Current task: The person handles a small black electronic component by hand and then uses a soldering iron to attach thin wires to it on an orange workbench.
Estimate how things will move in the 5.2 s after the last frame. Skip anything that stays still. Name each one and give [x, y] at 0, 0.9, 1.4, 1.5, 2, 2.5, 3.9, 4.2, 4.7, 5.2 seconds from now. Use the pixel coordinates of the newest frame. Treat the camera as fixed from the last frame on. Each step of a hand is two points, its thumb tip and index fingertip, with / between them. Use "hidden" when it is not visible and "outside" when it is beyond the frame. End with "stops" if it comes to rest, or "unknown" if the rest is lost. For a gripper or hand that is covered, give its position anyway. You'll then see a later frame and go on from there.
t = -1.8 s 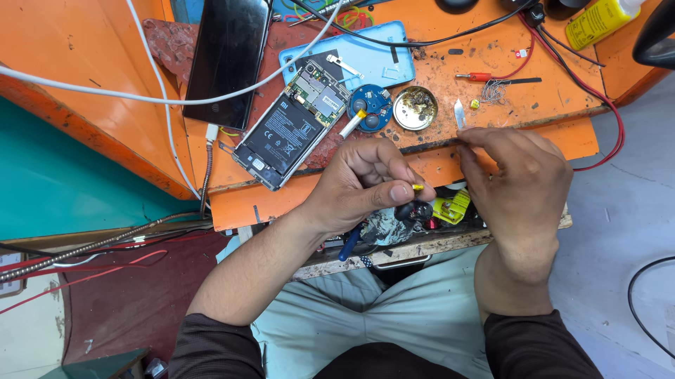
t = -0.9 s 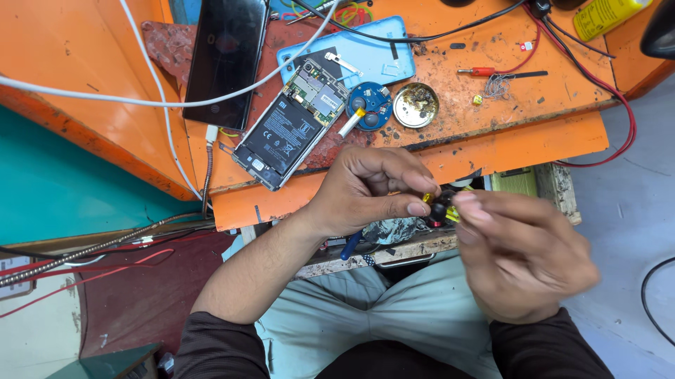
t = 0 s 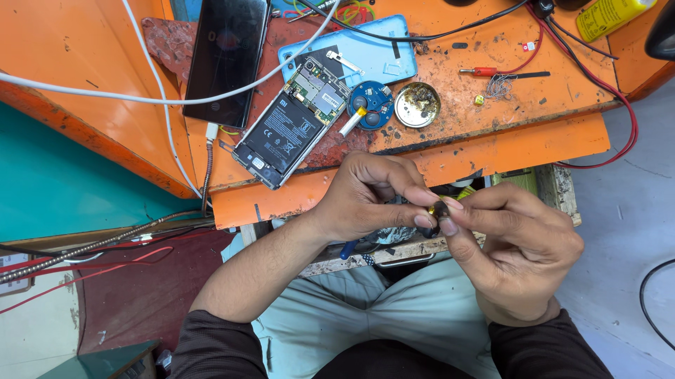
black earbud with yellow battery: [431, 219] [428, 237] [429, 244] [431, 247] [427, 243] [427, 243] [424, 231] [424, 233] [420, 237] [424, 247]
metal scalpel blade: [443, 212] [443, 221] [441, 226] [443, 225] [442, 227] [442, 227] [441, 237] [441, 239] [437, 239] [435, 245]
left hand: [422, 221]/[425, 206] [422, 233]/[424, 216] [422, 235]/[424, 217] [420, 239]/[423, 220] [421, 240]/[421, 224] [421, 238]/[421, 221] [415, 230]/[416, 211] [414, 231]/[416, 213] [412, 236]/[415, 219] [416, 244]/[414, 230]
right hand: [444, 221]/[454, 210] [445, 231]/[452, 216] [446, 239]/[452, 223] [444, 241]/[452, 226] [448, 243]/[455, 220] [446, 241]/[448, 225] [456, 238]/[456, 241] [455, 241]/[454, 244] [451, 239]/[449, 241] [447, 246]/[445, 246]

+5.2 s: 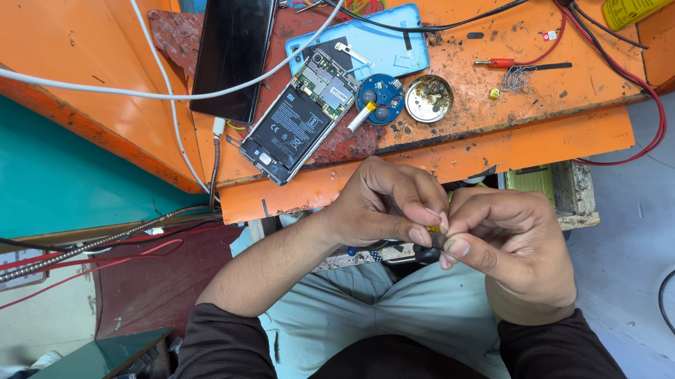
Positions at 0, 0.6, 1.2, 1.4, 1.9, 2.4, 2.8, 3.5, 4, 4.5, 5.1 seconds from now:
black earbud with yellow battery: [429, 244] [431, 244] [432, 247] [432, 248] [438, 252] [436, 248] [438, 246] [441, 244] [436, 251] [444, 216] [454, 216]
metal scalpel blade: [441, 242] [446, 244] [446, 244] [445, 244] [454, 243] [450, 246] [451, 248] [479, 251] [473, 101] [479, 102] [479, 102]
left hand: [422, 240]/[420, 226] [421, 241]/[420, 224] [423, 244]/[418, 227] [422, 247]/[414, 230] [424, 248]/[424, 229] [425, 248]/[422, 230] [424, 245]/[416, 235] [429, 252]/[429, 226] [426, 252]/[423, 228] [433, 229]/[433, 207] [438, 224]/[445, 211]
right hand: [453, 243]/[452, 243] [461, 243]/[465, 249] [461, 244]/[462, 251] [460, 244]/[462, 249] [471, 243]/[468, 243] [466, 244]/[467, 252] [467, 245]/[464, 252] [498, 248]/[490, 253] [473, 105]/[495, 109] [464, 220]/[512, 182] [462, 223]/[529, 198]

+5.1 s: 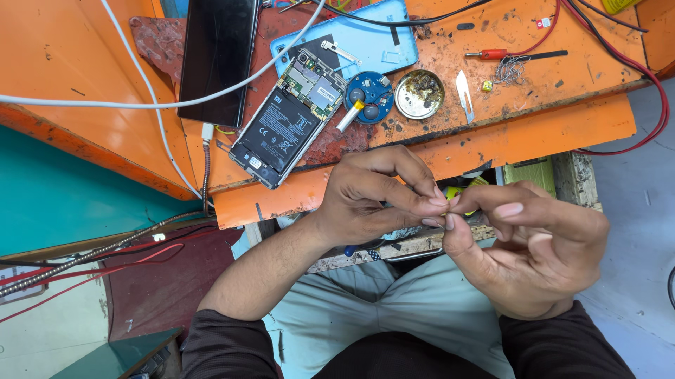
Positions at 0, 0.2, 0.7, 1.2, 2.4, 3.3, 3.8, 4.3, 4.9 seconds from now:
black earbud with yellow battery: [444, 214] [447, 214] [446, 206] [430, 197] [420, 143] [413, 151] [390, 153] [406, 166] [402, 169]
left hand: [429, 223]/[434, 209] [429, 224]/[438, 212] [430, 211]/[437, 197] [414, 185]/[421, 177] [413, 150]/[418, 137] [420, 163]/[416, 143] [404, 155]/[403, 132] [413, 178]/[410, 159] [412, 180]/[403, 160]
right hand: [454, 221]/[520, 194] [448, 218]/[517, 217] [451, 207]/[517, 201] [456, 196]/[489, 168] [437, 140]/[437, 136] [516, 154]/[501, 170] [427, 153]/[448, 121] [429, 161]/[439, 142] [429, 161]/[437, 153]

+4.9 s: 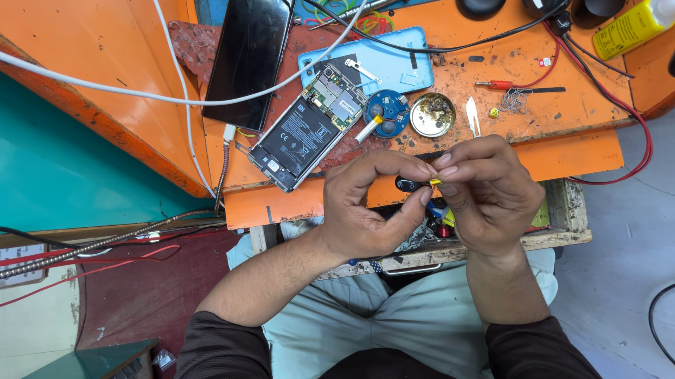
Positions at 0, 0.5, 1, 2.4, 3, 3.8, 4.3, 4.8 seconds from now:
black earbud with yellow battery: [417, 183] [421, 188] [400, 177] [443, 225] [447, 226] [452, 227] [450, 230] [450, 232]
metal scalpel blade: [472, 117] [472, 117] [472, 117] [463, 131] [466, 137] stops
left hand: [425, 193]/[419, 174] [421, 196]/[421, 187] [415, 184]/[410, 174] [436, 238]/[439, 237] [445, 241]/[450, 236] [454, 238]/[446, 232] [450, 238]/[443, 235] [451, 241]/[441, 236]
right hand: [441, 178]/[449, 170] [438, 184]/[448, 174] [532, 142]/[544, 143] [483, 155]/[487, 134] [457, 234]/[467, 221] [462, 232]/[474, 229] [457, 231]/[473, 233] [458, 230]/[481, 233]

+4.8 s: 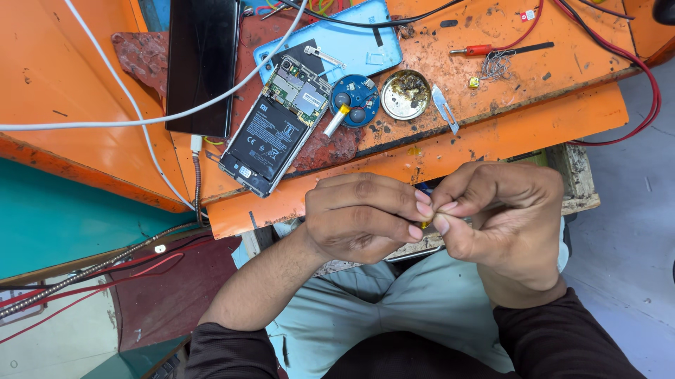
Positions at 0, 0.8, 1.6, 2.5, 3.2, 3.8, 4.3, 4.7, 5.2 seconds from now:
black earbud with yellow battery: [427, 222] [417, 209] [404, 186] [405, 187] [401, 146] [398, 153] [402, 144] [405, 159] [405, 163]
metal scalpel blade: [444, 108] [444, 108] [444, 108] [444, 108] [441, 107] [454, 166] [410, 180] [411, 179] [409, 184]
left hand: [428, 233]/[415, 230] [415, 223]/[406, 214] [399, 203]/[380, 201] [406, 201]/[396, 178] [390, 177]/[384, 156] [398, 186]/[387, 173] [396, 184]/[389, 168] [387, 191]/[372, 165] [388, 196]/[373, 175]
right hand: [437, 217]/[461, 219] [427, 229]/[453, 215] [416, 190]/[424, 185] [419, 186]/[432, 170] [447, 138]/[452, 124] [459, 178]/[481, 178] [417, 176]/[425, 173] [411, 193]/[426, 176] [410, 200]/[423, 188]

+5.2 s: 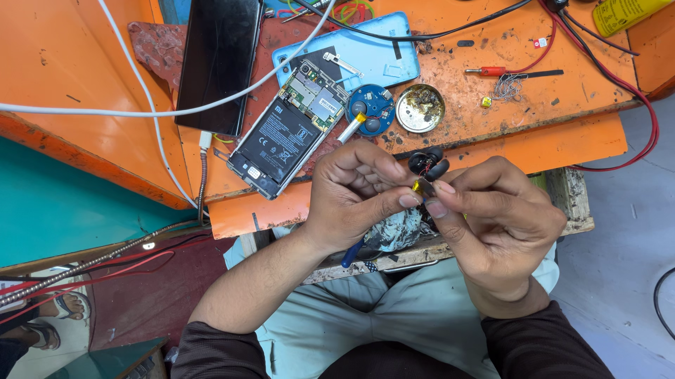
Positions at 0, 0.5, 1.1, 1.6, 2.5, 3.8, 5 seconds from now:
black earbud with yellow battery: [426, 167] [419, 172] [417, 177] [419, 186] [425, 189] [429, 195] [434, 190]
metal scalpel blade: [427, 188] [426, 186] [427, 191] [459, 222] [439, 220] [440, 220] [473, 192]
left hand: [406, 198]/[393, 177] [406, 204]/[393, 188] [407, 207]/[392, 193] [408, 218]/[392, 201] [408, 221]/[404, 210] [406, 225]/[405, 216] [407, 213]/[415, 200]
right hand: [428, 204]/[444, 192] [431, 207]/[442, 194] [433, 211]/[442, 203] [476, 223]/[479, 212] [458, 217]/[462, 208] [453, 219]/[457, 215] [493, 197]/[499, 188]

